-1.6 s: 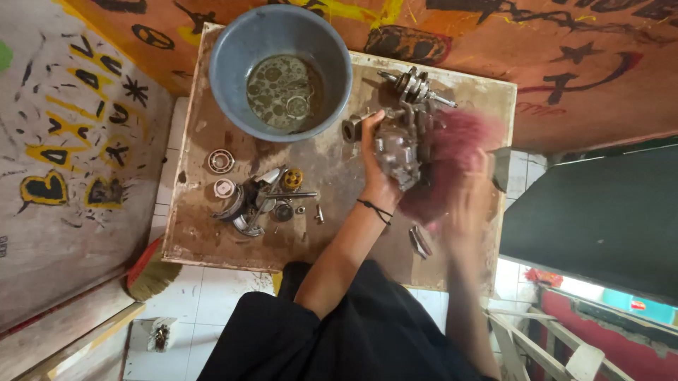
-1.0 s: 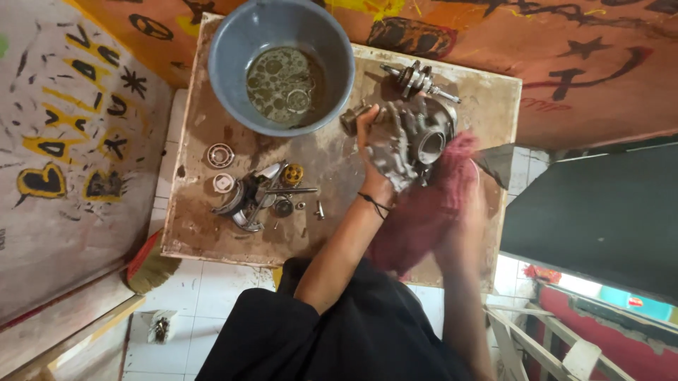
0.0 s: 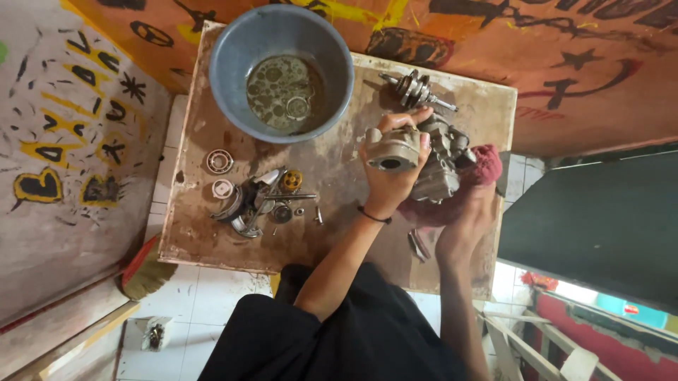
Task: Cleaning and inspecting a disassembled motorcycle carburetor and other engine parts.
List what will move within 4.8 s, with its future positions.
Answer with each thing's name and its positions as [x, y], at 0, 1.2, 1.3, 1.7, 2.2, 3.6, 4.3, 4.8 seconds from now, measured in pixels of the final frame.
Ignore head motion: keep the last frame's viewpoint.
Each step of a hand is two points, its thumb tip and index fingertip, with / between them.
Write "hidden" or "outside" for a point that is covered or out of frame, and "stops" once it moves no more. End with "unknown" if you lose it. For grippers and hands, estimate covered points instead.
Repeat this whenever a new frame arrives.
metal carburetor: [428, 157] [422, 156] [425, 156] [415, 157] [430, 164] [394, 163] [410, 171] [376, 173]
red cleaning rag: [466, 188] [468, 151] [470, 157] [471, 166] [470, 155] [508, 198] [472, 183] [442, 209]
left hand: [430, 136]/[415, 122] [433, 146]/[423, 119] [431, 146]/[420, 116] [427, 137]/[417, 116] [438, 158]/[432, 119] [376, 125]/[401, 141] [390, 117]/[413, 135] [359, 114]/[387, 130]
right hand: [481, 183]/[467, 170] [458, 180]/[465, 149] [454, 186]/[463, 156] [483, 171]/[487, 154] [460, 170]/[472, 152] [538, 195]/[537, 169] [485, 182]/[490, 151] [454, 227]/[469, 236]

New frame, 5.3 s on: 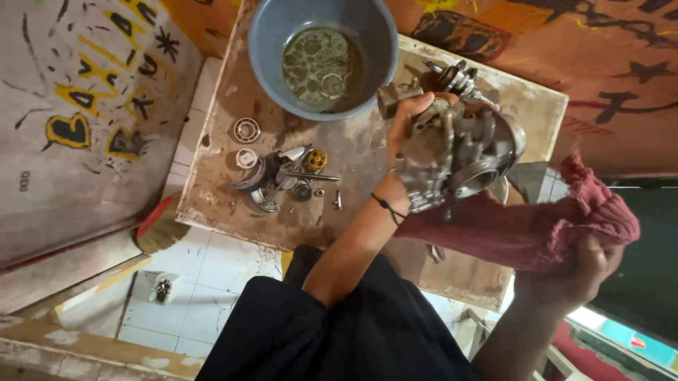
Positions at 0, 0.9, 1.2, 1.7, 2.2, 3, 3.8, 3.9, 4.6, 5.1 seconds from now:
metal carburetor: [456, 150] [452, 164] [456, 150] [447, 133] [420, 130] [447, 126] [451, 142] [444, 144] [448, 118] [447, 115]
red cleaning rag: [546, 228] [437, 244] [455, 242] [452, 208] [453, 228] [479, 218] [443, 229] [440, 229] [443, 222] [478, 204]
left hand: [423, 104]/[450, 108] [449, 121]/[448, 123] [436, 102]/[453, 104] [422, 89]/[432, 85] [396, 114]/[397, 87] [401, 96]/[419, 98] [415, 101]/[453, 104] [414, 104]/[450, 105] [418, 116]/[420, 99] [397, 96]/[412, 85]
right hand: [596, 244]/[605, 193] [491, 219]/[464, 217] [500, 210]/[487, 193] [458, 196]/[478, 168] [465, 234]/[485, 208] [481, 209]/[482, 225] [456, 197]/[445, 204] [451, 199]/[442, 202] [437, 230]/[440, 216] [461, 203]/[478, 172]

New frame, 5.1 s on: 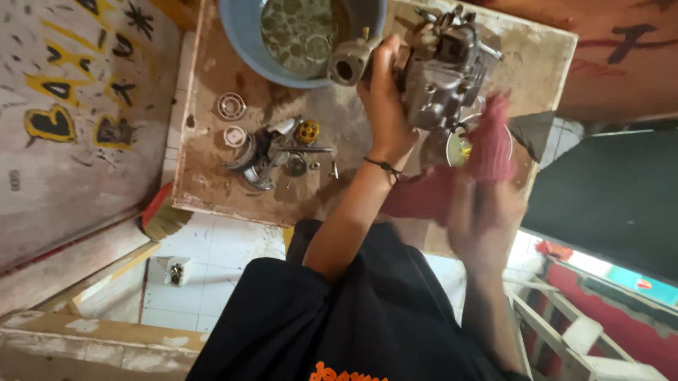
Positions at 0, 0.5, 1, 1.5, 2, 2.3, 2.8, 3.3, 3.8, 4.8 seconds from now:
metal carburetor: [440, 72] [440, 83] [452, 84] [460, 96] [467, 97] [475, 100] [473, 105] [542, 117] [432, 78] [424, 127]
red cleaning rag: [471, 167] [454, 178] [464, 180] [478, 175] [484, 174] [485, 179] [505, 172] [497, 193] [585, 240] [492, 219]
left hand: [383, 54]/[399, 41] [395, 48]/[420, 47] [398, 56]/[410, 42] [441, 64]/[426, 59] [441, 61]/[438, 60] [446, 69]/[450, 65] [438, 64]/[464, 66] [516, 120]/[510, 76] [381, 62]/[414, 47] [390, 90]/[416, 84]
right hand: [453, 168]/[471, 131] [443, 182]/[452, 155] [461, 185]/[470, 157] [466, 180]/[478, 153] [472, 180]/[475, 166] [472, 193]/[473, 180] [552, 174]/[530, 142] [551, 163]/[562, 148] [601, 226]/[662, 224] [486, 235]/[498, 227]

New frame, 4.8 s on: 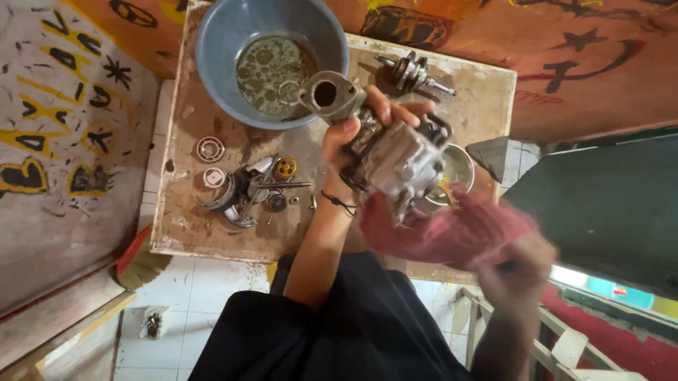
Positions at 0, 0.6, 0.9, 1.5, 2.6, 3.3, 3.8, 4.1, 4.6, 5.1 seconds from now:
metal carburetor: [392, 153] [409, 157] [416, 144] [437, 143] [424, 145] [399, 112] [389, 107] [397, 109] [408, 101] [418, 98]
red cleaning rag: [461, 233] [473, 213] [516, 174] [539, 176] [457, 184] [408, 184] [398, 193] [398, 171] [440, 183] [441, 177]
left hand: [359, 123]/[381, 117] [385, 136]/[406, 130] [378, 109]/[410, 116] [421, 138]/[423, 119] [424, 151]/[424, 110] [352, 103]/[352, 93] [338, 93]/[347, 86] [345, 91]/[356, 90] [358, 90]/[364, 79] [374, 94]/[373, 82]
right hand: [458, 248]/[467, 240] [458, 196]/[471, 186] [508, 177]/[520, 153] [594, 141]/[623, 124] [472, 180]/[477, 174] [413, 207]/[411, 198] [399, 208]/[397, 200] [397, 194]/[394, 183] [505, 193]/[481, 178] [451, 179]/[447, 175]

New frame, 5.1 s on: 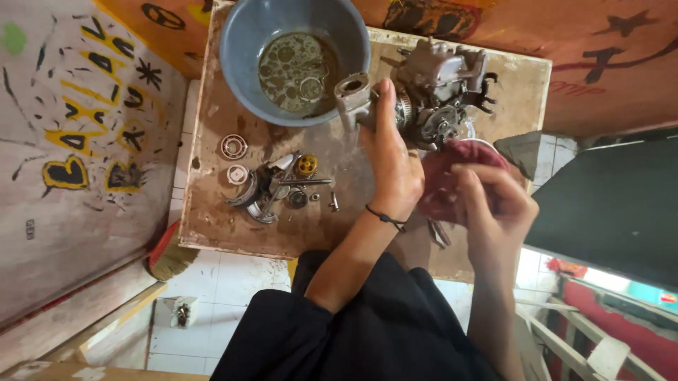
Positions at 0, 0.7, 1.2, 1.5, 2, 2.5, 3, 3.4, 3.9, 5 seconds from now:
metal carburetor: [432, 93] [452, 95] [464, 87] [463, 100] [427, 90] [423, 107] [416, 120] [424, 163] [414, 197] [421, 202]
red cleaning rag: [456, 175] [489, 159] [491, 160] [472, 177] [515, 192] [600, 144] [481, 119] [490, 130] [533, 157] [485, 205]
left hand: [386, 91]/[385, 78] [385, 95]/[423, 78] [403, 104]/[406, 83] [407, 112]/[413, 95] [366, 81]/[385, 64] [368, 84]/[406, 76] [376, 93]/[396, 90] [397, 119]/[410, 121] [400, 150]/[412, 158] [437, 207]/[423, 180]
right hand: [466, 177]/[463, 172] [451, 156]/[468, 143] [450, 139]/[477, 141] [437, 170]/[456, 161] [545, 226]/[555, 179] outside [487, 139]/[499, 99] [516, 126]/[499, 108] [613, 123]/[609, 100] [484, 219]/[474, 176]

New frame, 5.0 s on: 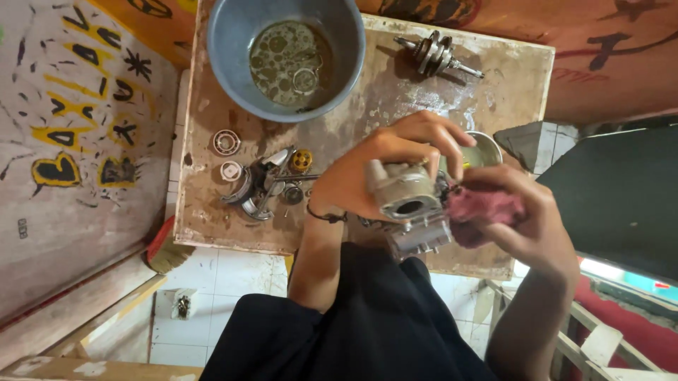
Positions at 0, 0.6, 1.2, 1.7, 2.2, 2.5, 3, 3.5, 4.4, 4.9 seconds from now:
metal carburetor: [413, 210] [409, 210] [403, 239] [411, 250] [432, 267] [429, 270] [416, 226] [433, 171] [399, 125] [388, 113]
red cleaning rag: [482, 210] [571, 202] [496, 261] [499, 264] [515, 232] [519, 242] [504, 171] [468, 137] [503, 160] [427, 169]
left hand: [430, 214]/[416, 187] [428, 206]/[418, 190] [396, 236]/[402, 221] [435, 249]/[424, 230] [438, 275]/[443, 238] [433, 288]/[450, 244] [395, 217]/[399, 207] [431, 131]/[437, 129] [373, 97]/[394, 90] [350, 94]/[361, 97]
right hand: [481, 224]/[471, 179] [617, 186]/[576, 176] [475, 251]/[487, 211] [479, 258]/[485, 226] [509, 231]/[493, 204] [502, 244]/[494, 219] [551, 188]/[501, 124] [478, 156]/[453, 147] [527, 149]/[530, 138] [440, 186]/[438, 153]

